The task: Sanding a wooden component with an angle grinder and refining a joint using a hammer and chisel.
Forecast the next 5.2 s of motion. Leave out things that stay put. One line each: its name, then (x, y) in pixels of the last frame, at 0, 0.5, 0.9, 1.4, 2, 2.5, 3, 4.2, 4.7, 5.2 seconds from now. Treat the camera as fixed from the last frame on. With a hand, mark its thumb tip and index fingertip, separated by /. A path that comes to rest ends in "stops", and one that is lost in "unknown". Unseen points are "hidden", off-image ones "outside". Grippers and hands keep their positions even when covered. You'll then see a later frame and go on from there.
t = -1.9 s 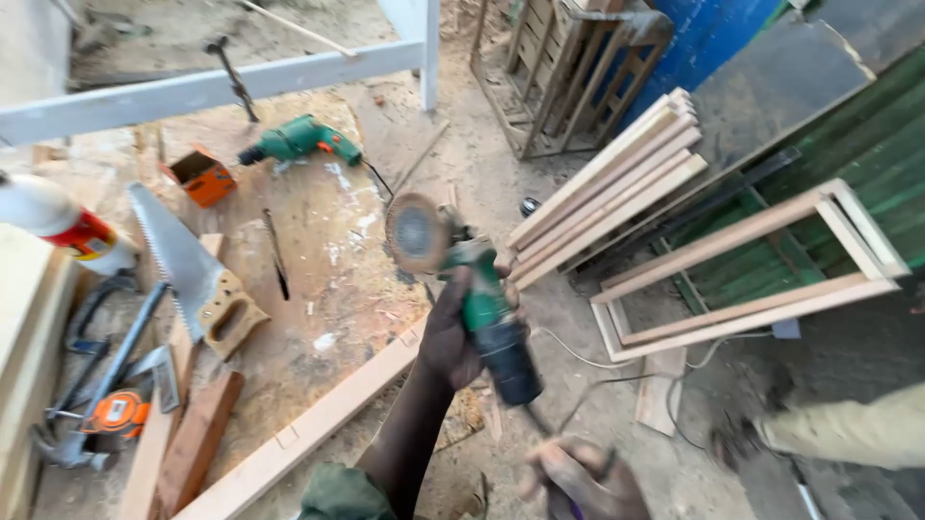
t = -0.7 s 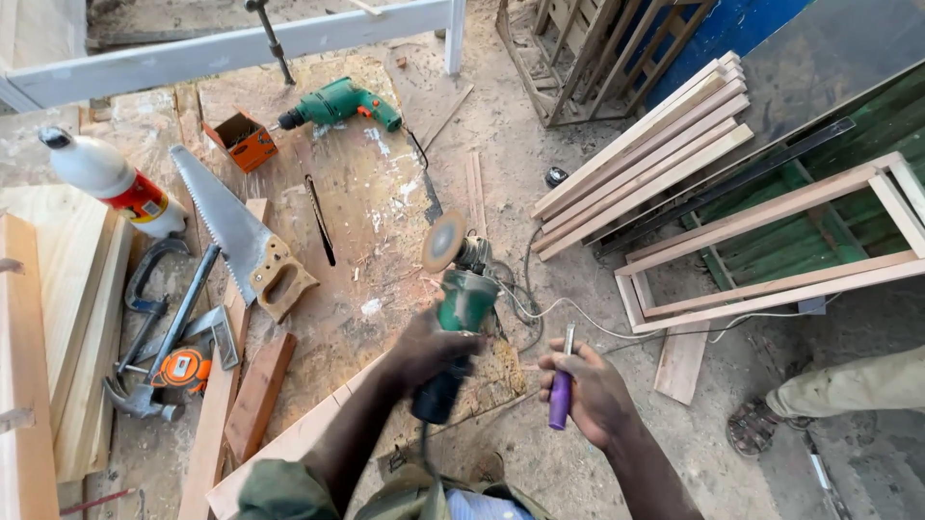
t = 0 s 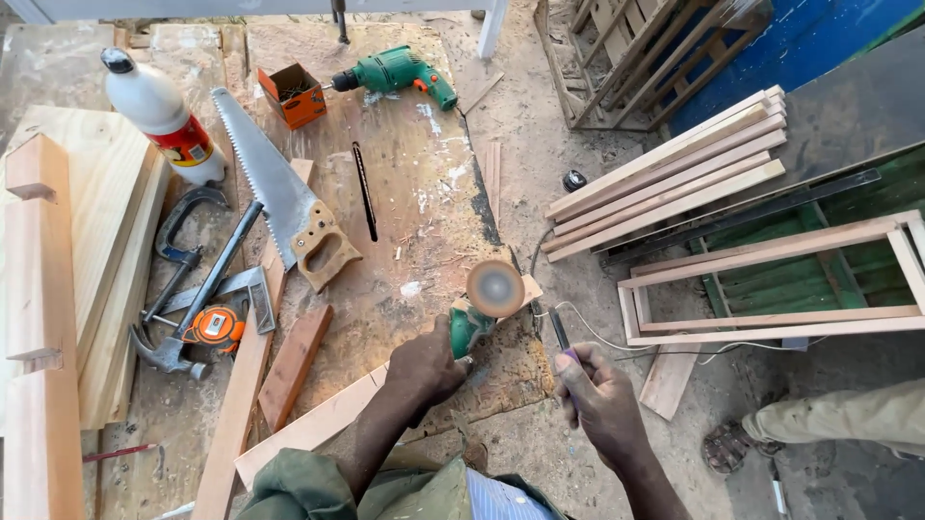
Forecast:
purple-handled chisel: (567, 350) (539, 332) (529, 309) (536, 251) (523, 253) (519, 257) (520, 257) (529, 256) (595, 331) (549, 317)
right hand: (558, 360)/(558, 367) (533, 339)/(546, 344) (527, 320)/(528, 303) (539, 261)/(551, 237) (518, 254)/(527, 238) (518, 256)/(523, 240) (520, 257)/(526, 241) (529, 255)/(539, 243) (606, 340)/(585, 335) (557, 328)/(544, 302)

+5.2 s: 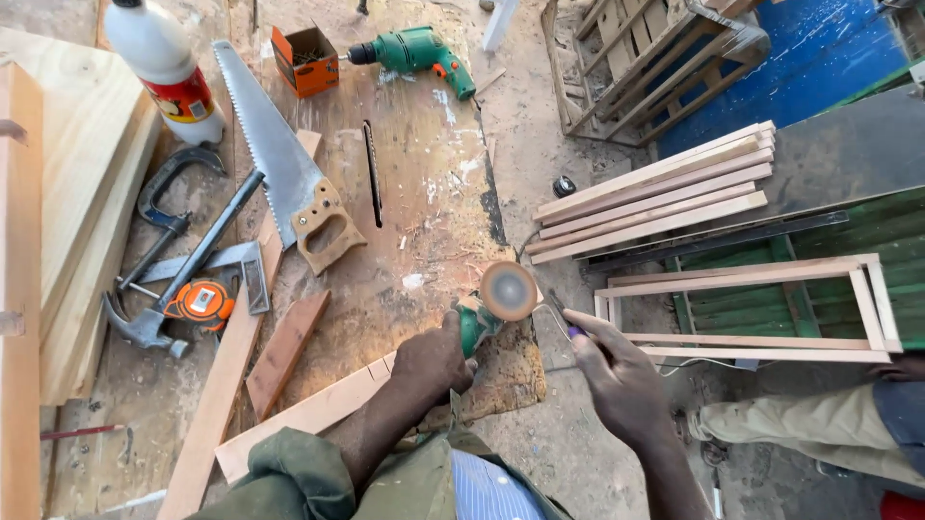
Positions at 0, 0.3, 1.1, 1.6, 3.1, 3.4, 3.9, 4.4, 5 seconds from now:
purple-handled chisel: (571, 328) (555, 326) (543, 328) (540, 330) (538, 340) (555, 347) (611, 379) (552, 322) (551, 326)
right hand: (580, 341)/(565, 312) (559, 338)/(546, 314) (542, 339)/(533, 316) (540, 341)/(534, 322) (538, 358)/(532, 333) (560, 360)/(551, 337) (625, 377)/(597, 358) (556, 339)/(546, 309) (551, 337)/(542, 311)

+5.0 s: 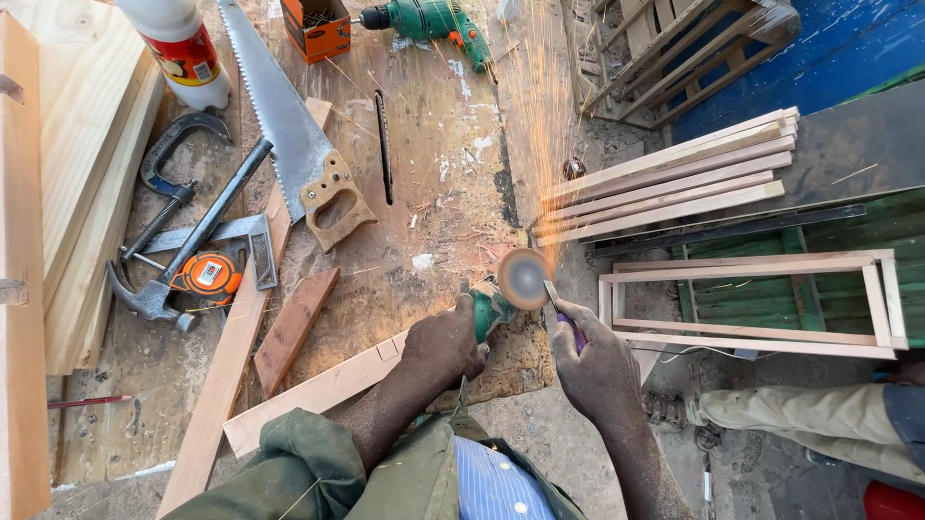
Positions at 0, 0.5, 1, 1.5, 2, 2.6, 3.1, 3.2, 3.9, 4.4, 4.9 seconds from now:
purple-handled chisel: (562, 315) (556, 319) (553, 325) (552, 326) (550, 329) (550, 333) (607, 372) (617, 379) (583, 316) (568, 309) (562, 311)
right hand: (562, 326)/(553, 299) (556, 334)/(549, 311) (553, 338)/(546, 313) (551, 342)/(544, 316) (551, 348)/(546, 320) (550, 351)/(543, 324) (619, 373)/(585, 355) (631, 381)/(598, 366) (586, 335)/(578, 298) (567, 318)/(558, 295) (564, 324)/(556, 301)

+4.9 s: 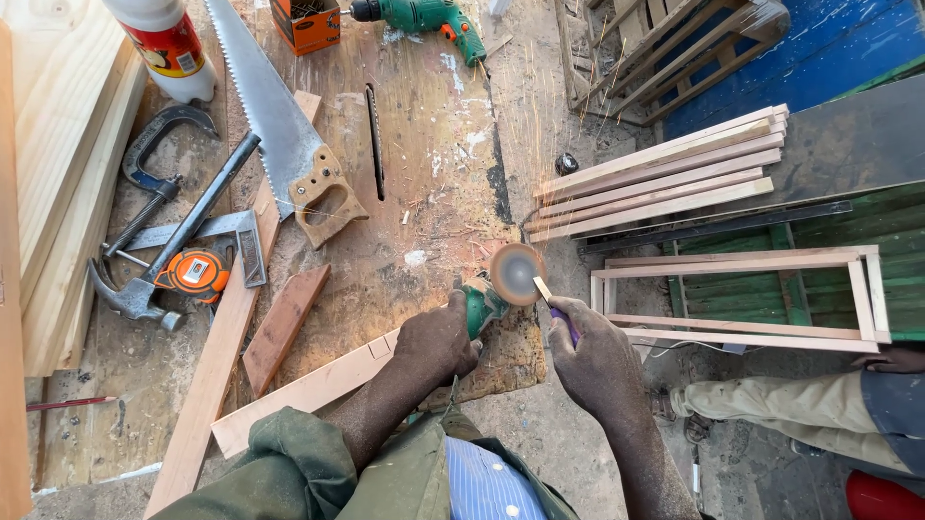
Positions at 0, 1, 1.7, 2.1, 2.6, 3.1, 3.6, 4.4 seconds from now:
purple-handled chisel: (555, 309) (541, 319) (553, 337) (598, 368) (598, 332) (564, 321) (564, 321) (511, 360)
right hand: (557, 322)/(548, 298) (541, 334)/(532, 312) (554, 351)/(554, 318) (610, 381)/(596, 347) (587, 344)/(594, 328) (564, 333)/(563, 318) (563, 332)/(563, 318) (512, 370)/(505, 367)

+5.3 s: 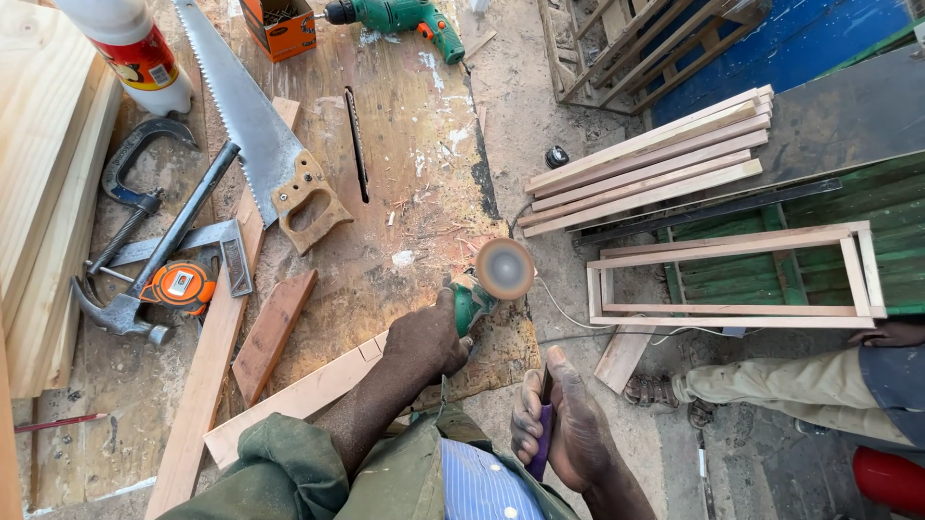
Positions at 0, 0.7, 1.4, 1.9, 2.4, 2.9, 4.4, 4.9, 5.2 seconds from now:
purple-handled chisel: (543, 419) (560, 320) (543, 301) (533, 310) (526, 312) (523, 313) (586, 368) (554, 299) (538, 292)
right hand: (555, 348)/(540, 411) (560, 338)/(556, 309) (540, 315)/(533, 289) (530, 324)/(525, 299) (526, 327)/(520, 304) (520, 327)/(518, 306) (601, 388)/(578, 351) (553, 312)/(548, 290) (537, 303)/(528, 284)

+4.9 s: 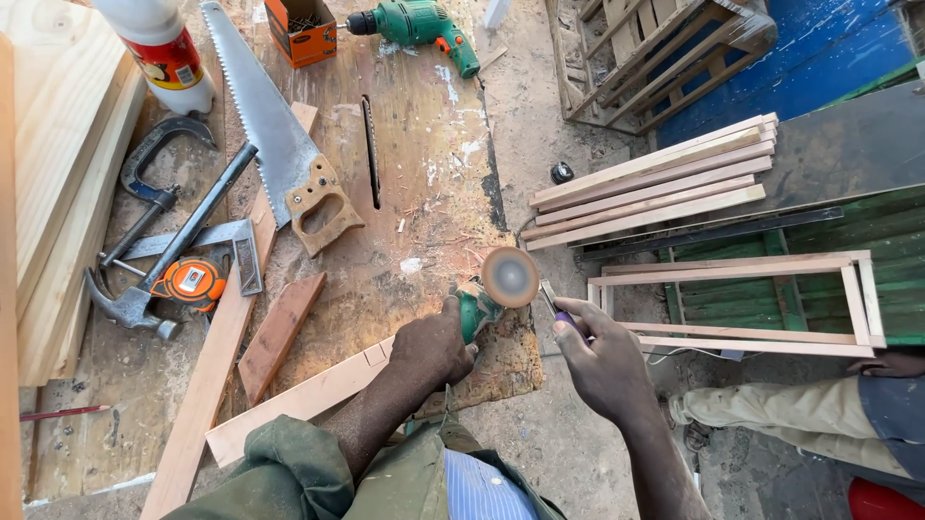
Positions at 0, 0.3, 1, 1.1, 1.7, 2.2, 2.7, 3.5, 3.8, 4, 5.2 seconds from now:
purple-handled chisel: (561, 315) (546, 307) (541, 315) (538, 316) (534, 318) (531, 321) (526, 331) (591, 382) (566, 343) (557, 309) (530, 331)
left hand: (471, 352)/(448, 304) (467, 352)/(447, 304) (460, 328)/(430, 309) (466, 336)/(437, 305) (466, 354)/(448, 307) stops
right hand: (560, 327)/(556, 306) (544, 318)/(536, 299) (536, 330)/(527, 309) (534, 330)/(525, 309) (529, 331)/(521, 310) (528, 334)/(522, 314) (525, 350)/(517, 328) (608, 396)/(581, 368) (567, 343)/(559, 309) (559, 321)/(553, 303) (528, 352)/(524, 337)

